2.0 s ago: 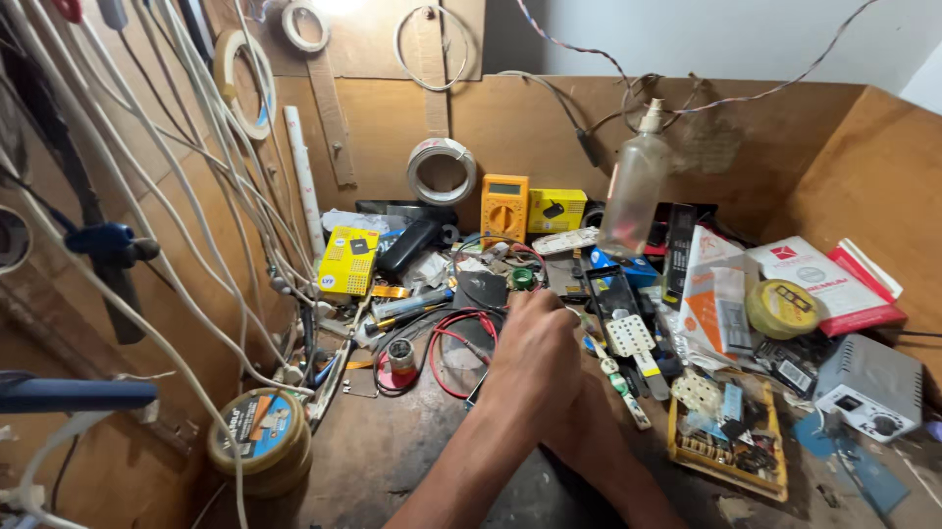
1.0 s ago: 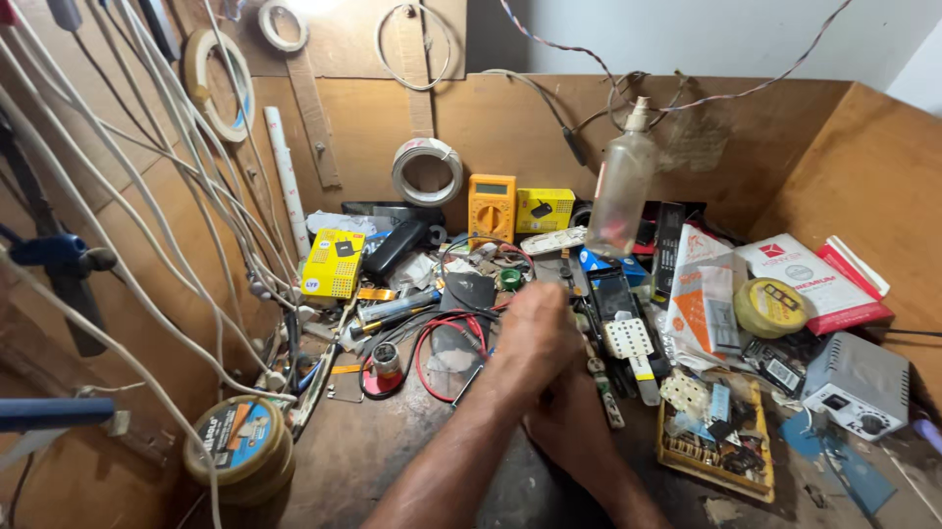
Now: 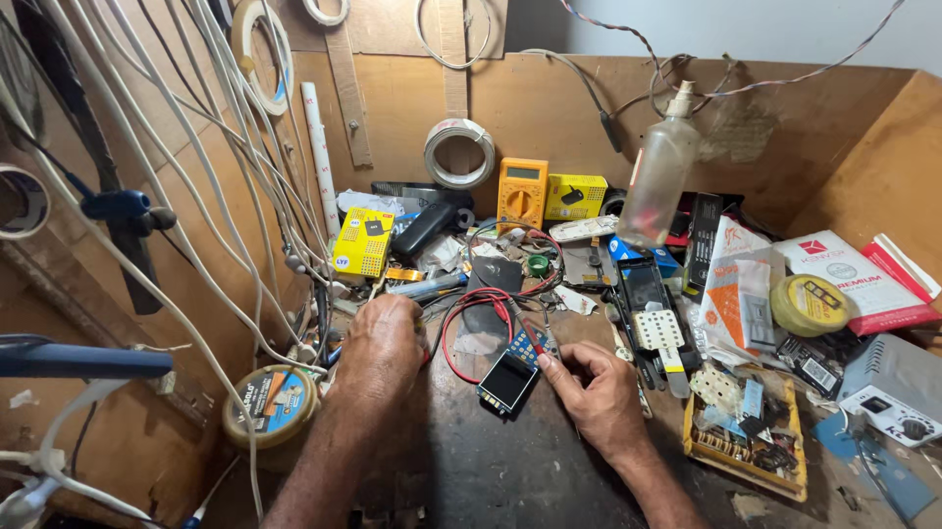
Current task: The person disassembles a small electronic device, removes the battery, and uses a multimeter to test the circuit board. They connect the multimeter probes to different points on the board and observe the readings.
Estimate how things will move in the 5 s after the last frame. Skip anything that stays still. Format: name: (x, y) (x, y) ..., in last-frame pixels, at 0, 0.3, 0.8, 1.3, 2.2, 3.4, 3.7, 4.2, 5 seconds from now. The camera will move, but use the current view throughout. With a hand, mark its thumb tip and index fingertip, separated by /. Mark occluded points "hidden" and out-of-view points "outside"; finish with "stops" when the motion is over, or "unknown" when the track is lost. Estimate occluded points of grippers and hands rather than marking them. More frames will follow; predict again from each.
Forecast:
phone circuit board with screen and blue keypad: (514, 373) (516, 373) (517, 374) (516, 371) (517, 367) (547, 343) stops
small brown jar: hidden hidden hidden hidden (428, 341) (452, 363) stops
blue and yellow jar cap: hidden hidden hidden hidden (427, 326) (457, 351) (464, 346) (463, 351) (456, 349)
left hand: (408, 331)/(414, 330) (412, 336)/(415, 339) (412, 348)/(417, 341) (419, 343)/(421, 304) (430, 354)/(410, 297) (447, 378)/(439, 323) (449, 379)/(442, 325) (451, 379)/(440, 319) (446, 376)/(435, 320)
right hand: (543, 360)/(553, 367) (545, 361)/(554, 367) (549, 356)/(559, 362) (551, 356)/(559, 364) (555, 352)/(561, 358) (468, 368)/(456, 336) (458, 361)/(480, 351) (458, 367)/(461, 334) (450, 358)/(470, 349)

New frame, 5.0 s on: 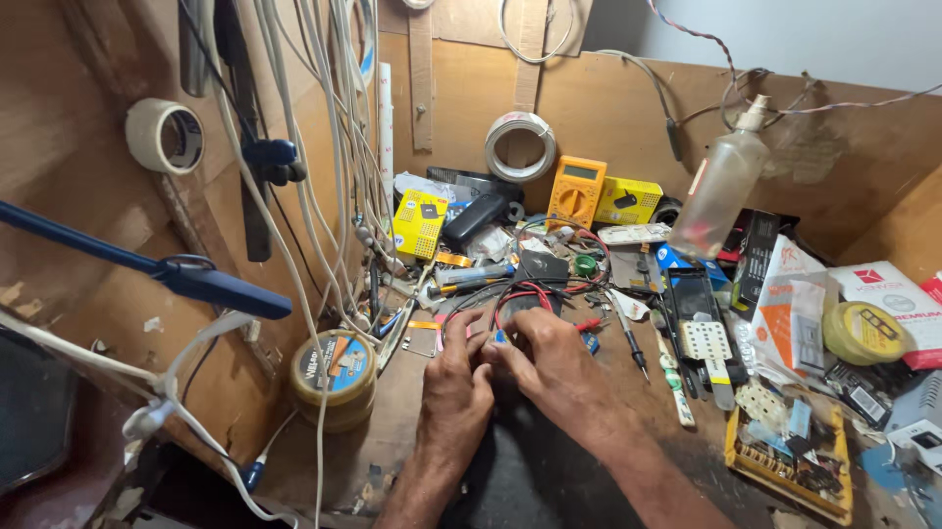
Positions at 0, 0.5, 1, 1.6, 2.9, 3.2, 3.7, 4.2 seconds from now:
phone circuit board with screen and blue keypad: (589, 342) (589, 342) (589, 342) (589, 342) (589, 342) (589, 342) (589, 342) (566, 365)
red multimeter probe: (586, 326) (586, 326) (586, 326) (563, 333) (583, 314) (547, 314) (496, 314) hidden
black multimeter probe: (633, 344) (633, 344) (633, 344) hidden hidden (590, 317) (632, 322) (628, 316)
small brown jar: (493, 356) (494, 353) (493, 348) hidden (416, 331) stops
blue and yellow jar cap: (499, 338) (501, 335) (498, 330) hidden (418, 311) stops
left hand: (483, 364)/(479, 308) (482, 367)/(475, 316) (484, 358)/(473, 296) (418, 327)/(419, 300) (519, 311)/(546, 291) (542, 308)/(535, 283) (502, 316)/(508, 315) (573, 405)/(531, 361)
right hand: (491, 347)/(509, 340) (485, 344)/(516, 343) (501, 338)/(516, 313) (586, 331)/(595, 324) (597, 337)/(619, 307) (588, 341)/(590, 329) (614, 332)/(628, 323) (629, 337)/(638, 319)

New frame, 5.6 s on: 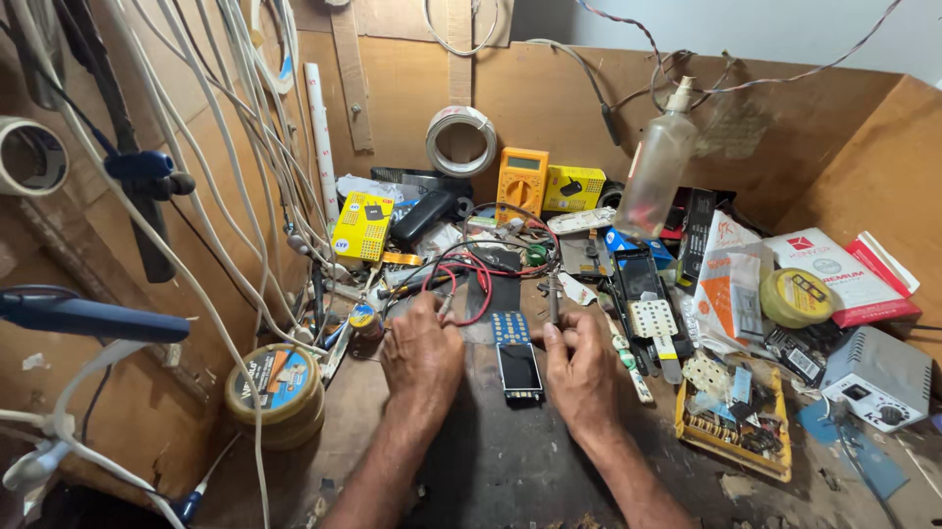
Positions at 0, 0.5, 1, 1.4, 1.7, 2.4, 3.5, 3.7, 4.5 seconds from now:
phone circuit board with screen and blue keypad: (515, 356) (515, 356) (520, 347) (533, 334) (545, 333) (526, 318) (529, 317) (529, 317) (515, 327)
red multimeter probe: (446, 306) (482, 323) (393, 294) (405, 290) (459, 303) (482, 321) (475, 326) (477, 324) (453, 320)
black multimeter probe: (553, 303) (528, 335) (431, 315) (445, 313) (490, 327) (560, 299) (485, 323) (487, 322) (466, 310)
blue and yellow jar cap: (362, 316) (362, 316) (362, 316) (362, 316) (362, 316) (362, 316) (385, 375) (389, 385) (362, 325)
left hand: (444, 317)/(438, 311) (517, 313)/(515, 331) (411, 275)/(426, 287) (424, 278)/(440, 286) (488, 297)/(495, 311) (488, 329)/(498, 312) (500, 320)/(457, 316) (502, 308)/(494, 315) (482, 310)/(491, 319)
right hand: (547, 328)/(560, 326) (524, 343)/(530, 328) (521, 375)/(549, 323) (565, 347)/(545, 282) (502, 355)/(508, 325) (557, 313)/(565, 311) (409, 374)/(389, 354) (396, 380)/(399, 370) (495, 325)/(499, 296)

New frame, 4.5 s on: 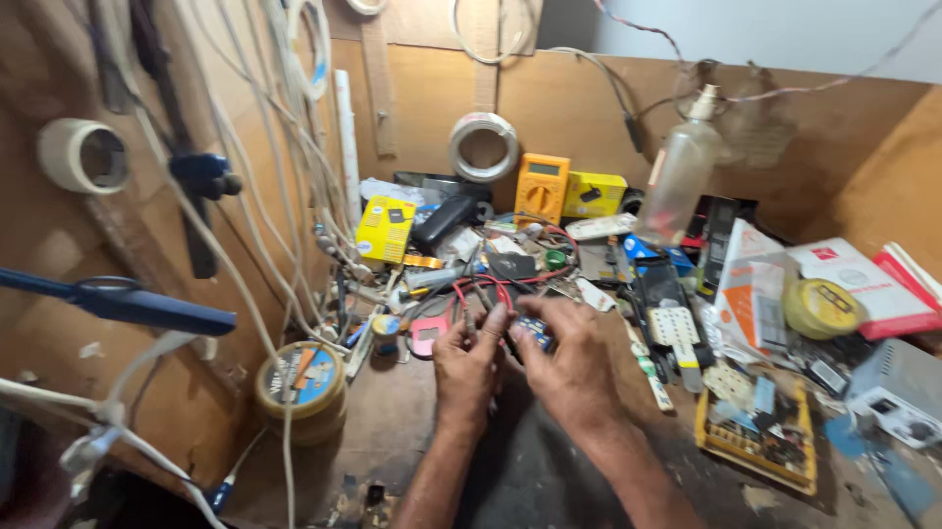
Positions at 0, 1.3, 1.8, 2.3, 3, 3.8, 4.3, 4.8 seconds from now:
red multimeter probe: (471, 323) (537, 306) (538, 312) stops
black multimeter probe: (484, 314) (544, 316) (543, 320) (547, 325) (548, 325) (544, 324) (547, 324) (549, 318)
left hand: (501, 314)/(509, 324) (524, 189)/(519, 187) (533, 202)/(522, 199) (538, 205)/(524, 212) (534, 205)/(521, 213) (540, 199)/(530, 204) (508, 184)/(512, 184) (502, 209)/(504, 217)
right hand: (514, 329)/(519, 301) (540, 343)/(549, 347) (541, 349)/(548, 356) (545, 356)/(553, 363) (543, 354)/(552, 361) (543, 351)/(554, 358) (544, 348)/(553, 356) (547, 342)/(556, 350)

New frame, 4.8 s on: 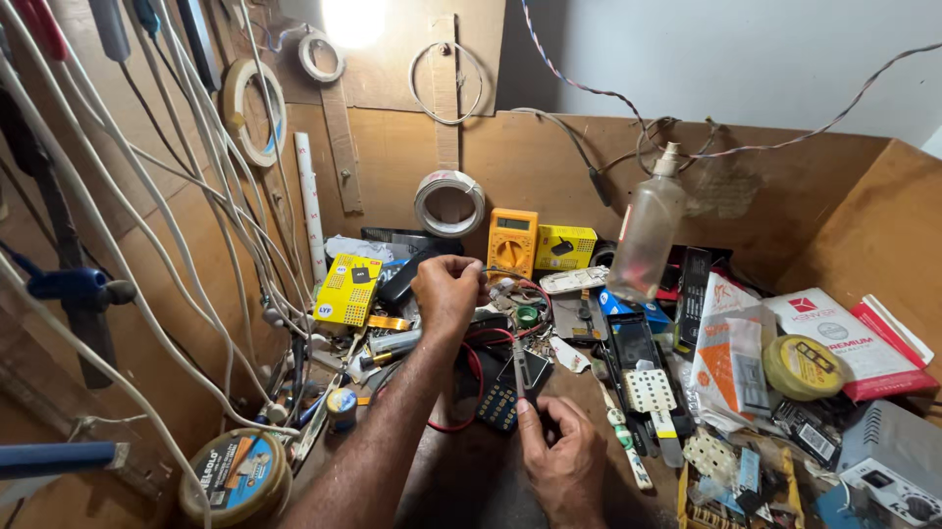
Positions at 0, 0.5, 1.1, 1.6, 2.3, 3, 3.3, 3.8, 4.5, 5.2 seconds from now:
phone circuit board with screen and blue keypad: (511, 391) (511, 391) (511, 391) (511, 391) (511, 391) (511, 391) (509, 397) (529, 397) (539, 380) (519, 364)
red multimeter probe: (518, 370) (521, 370) (523, 372) (525, 371) (524, 370) (432, 376) (436, 368) (458, 365) (469, 377) (506, 375)
black multimeter probe: (525, 376) (529, 378) (532, 379) (533, 379) (532, 378) (443, 377) (445, 370) (466, 372) (478, 376) (514, 367)
left hand: (476, 262)/(479, 269) (508, 428)/(514, 439) (554, 522)/(552, 518) (569, 521)/(562, 510) (553, 479)/(541, 457) (460, 380)/(474, 387) (459, 381)/(475, 383) (478, 379)/(490, 379) (487, 382)/(496, 385) (514, 399)/(513, 388)
right hand: (523, 402)/(534, 410) (525, 405)/(536, 414) (530, 404)/(538, 407) (529, 406)/(537, 411) (530, 404)/(538, 408) (544, 390)/(540, 370) (555, 419)/(498, 361) (565, 392)/(534, 360) (540, 397)/(548, 366) (517, 393)/(517, 382)

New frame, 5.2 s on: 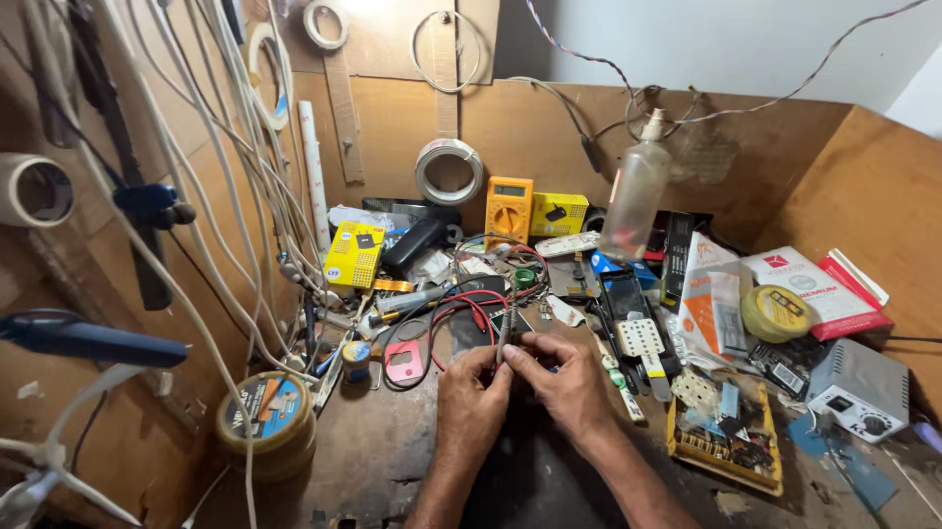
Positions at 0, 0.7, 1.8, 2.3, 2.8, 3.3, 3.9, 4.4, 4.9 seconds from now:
phone circuit board with screen and blue keypad: (514, 328) (524, 342) stops
red multimeter probe: (502, 338) (483, 326) (471, 325) (469, 325) (467, 283) stops
black multimeter probe: (509, 331) (556, 310) (583, 326) (582, 319) (584, 320) (583, 321) (591, 320) (583, 322) (576, 330)
left hand: (510, 360)/(508, 351) (493, 334)/(496, 326) (493, 328)/(486, 323) (493, 331)/(485, 325) (481, 284)/(471, 282) (489, 286)/(474, 282) stops
right hand: (513, 353)/(512, 345) (542, 335)/(550, 314) (560, 338)/(559, 325) (559, 341)/(563, 330) (558, 342)/(563, 332) (559, 340)/(564, 331) (563, 342)/(566, 332) (557, 341)/(560, 333) (552, 344)/(554, 337)

